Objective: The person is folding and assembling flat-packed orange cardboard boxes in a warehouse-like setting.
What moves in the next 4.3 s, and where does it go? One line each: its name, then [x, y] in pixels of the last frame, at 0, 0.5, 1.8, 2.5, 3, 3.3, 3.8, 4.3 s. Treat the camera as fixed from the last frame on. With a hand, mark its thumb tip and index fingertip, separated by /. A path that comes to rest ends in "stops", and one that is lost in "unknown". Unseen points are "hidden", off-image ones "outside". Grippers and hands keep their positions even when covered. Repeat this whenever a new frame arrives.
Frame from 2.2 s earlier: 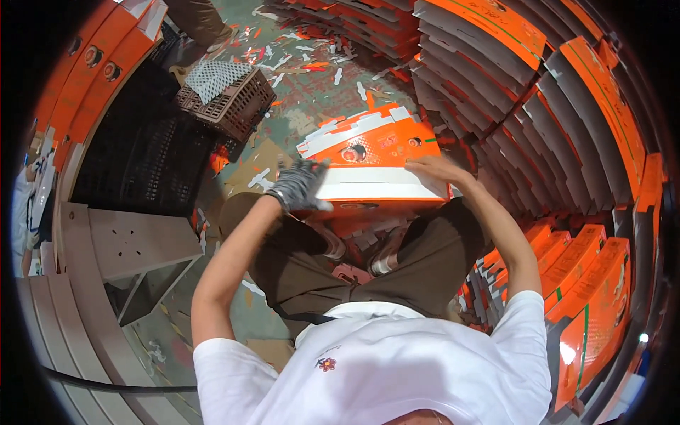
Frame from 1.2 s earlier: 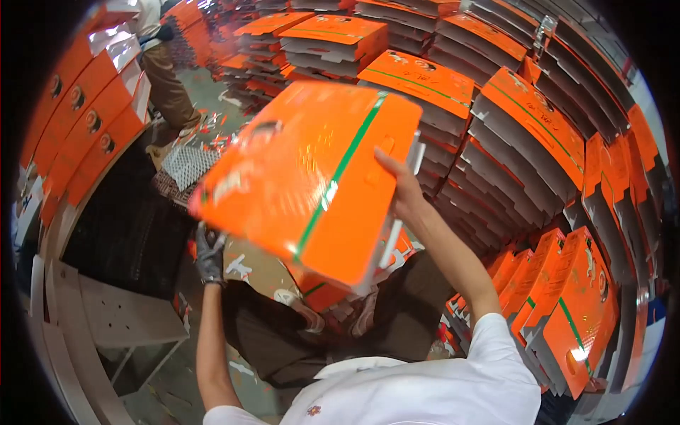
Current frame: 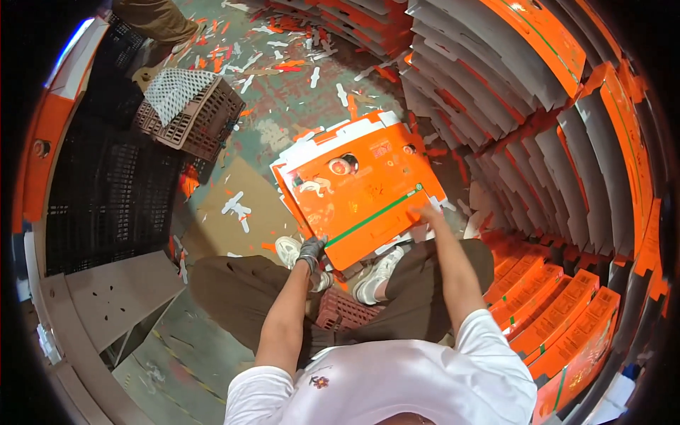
orange cardboard box with green stripe: [361, 197] [364, 180] [374, 211] [366, 201] [376, 213] [360, 211] [341, 205] [331, 206]
left hand: [325, 233]/[325, 236] [318, 247]/[315, 235] [370, 189]/[352, 162] [318, 190]/[309, 178] [341, 199]/[355, 158] [318, 184]/[325, 170] [353, 229]/[338, 223] [361, 201]/[349, 195]
right hand: [409, 211]/[421, 204] [378, 156]/[390, 115] [373, 237]/[370, 233] [337, 219]/[352, 212] [382, 228]/[371, 221] [405, 204]/[393, 179] [432, 197]/[410, 185] [440, 194]/[428, 175]

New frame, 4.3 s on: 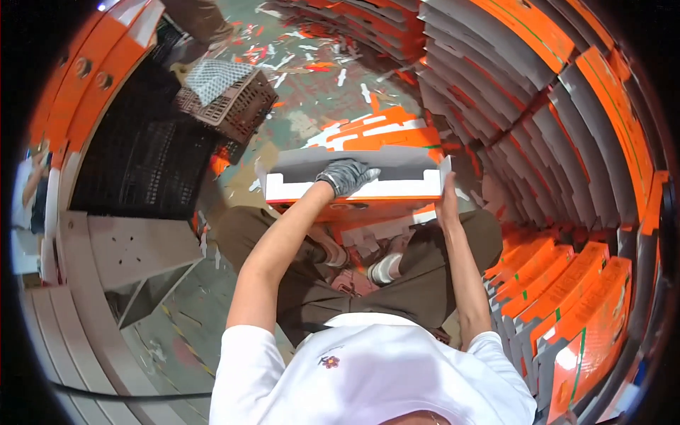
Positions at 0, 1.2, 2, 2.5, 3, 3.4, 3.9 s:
orange cardboard box with green stripe: [356, 189] [354, 201] [358, 202] [358, 199] [344, 210] [337, 191] outside
left hand: [383, 175]/[372, 173] [282, 184]/[285, 171] [310, 204]/[302, 172] [314, 192]/[307, 167] [316, 203]/[346, 190] [225, 149]/[221, 129] [306, 177]/[290, 166]
right hand: [451, 173]/[441, 161] [422, 192]/[416, 175] [403, 202]/[402, 175] [402, 192]/[401, 171] [428, 177]/[423, 161] [429, 153]/[405, 151] outside

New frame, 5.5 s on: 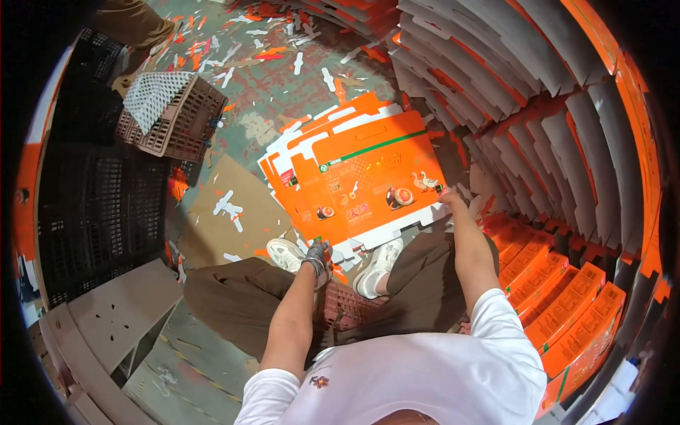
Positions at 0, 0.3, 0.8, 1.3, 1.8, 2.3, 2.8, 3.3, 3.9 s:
orange cardboard box with green stripe: [367, 181] [382, 179] [395, 165] [362, 186] [358, 182] [374, 195] [361, 218] [371, 220] [379, 201]
left hand: [344, 232]/[340, 229] [337, 232]/[336, 232] [311, 215]/[309, 206] [245, 194]/[251, 201] [305, 165]/[295, 159] [321, 175]/[309, 160] [290, 184]/[278, 173] [311, 226]/[314, 204] [352, 205]/[357, 175]
right hand: [460, 202]/[479, 186] [442, 202]/[462, 184] [472, 157]/[472, 146] [516, 146]/[480, 140] [421, 175]/[434, 144] [374, 191]/[377, 180] [385, 206]/[401, 195] [372, 195]/[381, 175] [441, 192]/[450, 185]

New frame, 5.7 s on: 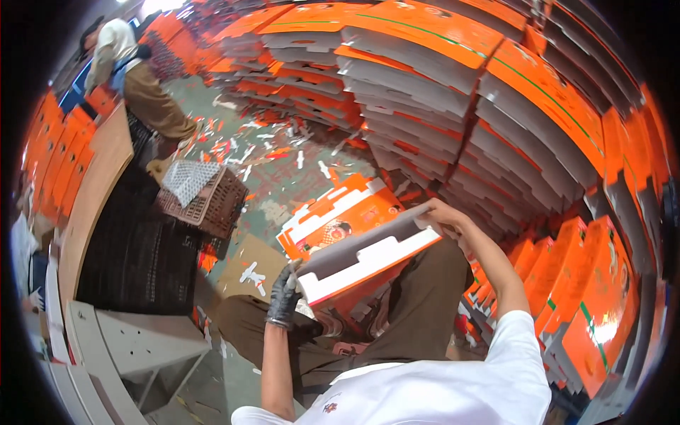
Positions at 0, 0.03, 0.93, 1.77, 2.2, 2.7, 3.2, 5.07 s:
orange cardboard box with green stripe: [367, 260] [367, 257] [352, 277] [356, 266] [340, 266] [293, 272] [324, 105] hidden
left hand: [293, 275]/[298, 263] [295, 272]/[301, 261] [286, 289]/[290, 272] [319, 281]/[307, 252] [322, 289]/[322, 246] [189, 267]/[184, 241] [208, 229]/[196, 212] [303, 242]/[310, 251]
right hand: [418, 219]/[413, 216] [421, 218]/[416, 214] [388, 241]/[377, 237] [390, 240]/[382, 226] [387, 229]/[377, 229] [365, 223]/[349, 222] [394, 99]/[381, 92] unknown

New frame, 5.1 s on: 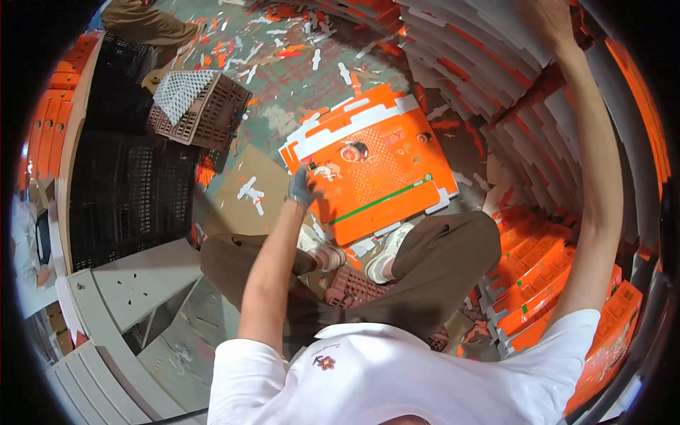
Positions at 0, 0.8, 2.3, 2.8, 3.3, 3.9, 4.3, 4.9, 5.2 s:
orange cardboard box with green stripe: [372, 175] [372, 175] [372, 175] [367, 173] [371, 172] [318, 140] [313, 186] [303, 192] [319, 214]
left hand: [311, 160]/[318, 170] [343, 219]/[331, 219] [329, 226]/[326, 220] [223, 362]/[179, 340] [129, 291]/[102, 282] [238, 124]/[233, 101] [319, 176]/[312, 158] [310, 154]/[305, 138] [308, 174]/[303, 152]

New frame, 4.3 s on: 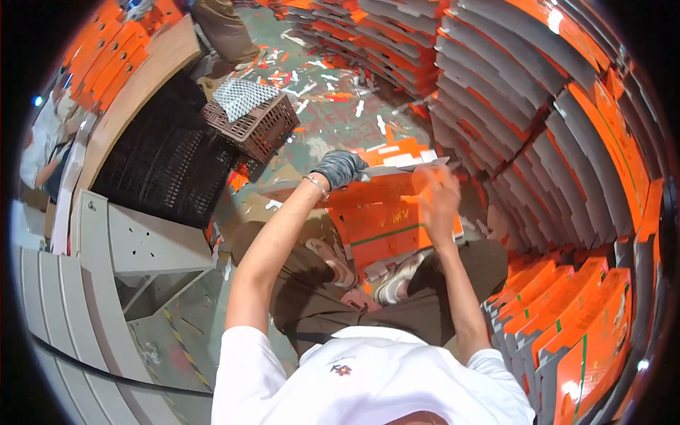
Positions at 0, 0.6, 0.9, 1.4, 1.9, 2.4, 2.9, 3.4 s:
orange cardboard box with green stripe: [367, 183] [362, 181] [374, 197] [407, 160] [396, 183] [386, 192] [392, 198] [387, 211]
left hand: [368, 181]/[363, 169] [365, 163]/[360, 152] [361, 176]/[357, 162] [354, 146]/[367, 143] [390, 196]/[386, 190] [420, 196]/[407, 194] [336, 186]/[321, 155] [324, 190]/[326, 184]
right hand: [423, 198]/[430, 171] [398, 182]/[394, 179] [431, 194]/[437, 193] [450, 123]/[453, 114] [468, 200]/[456, 189] [450, 202]/[461, 185] [455, 194]/[459, 180] [444, 219]/[431, 195]

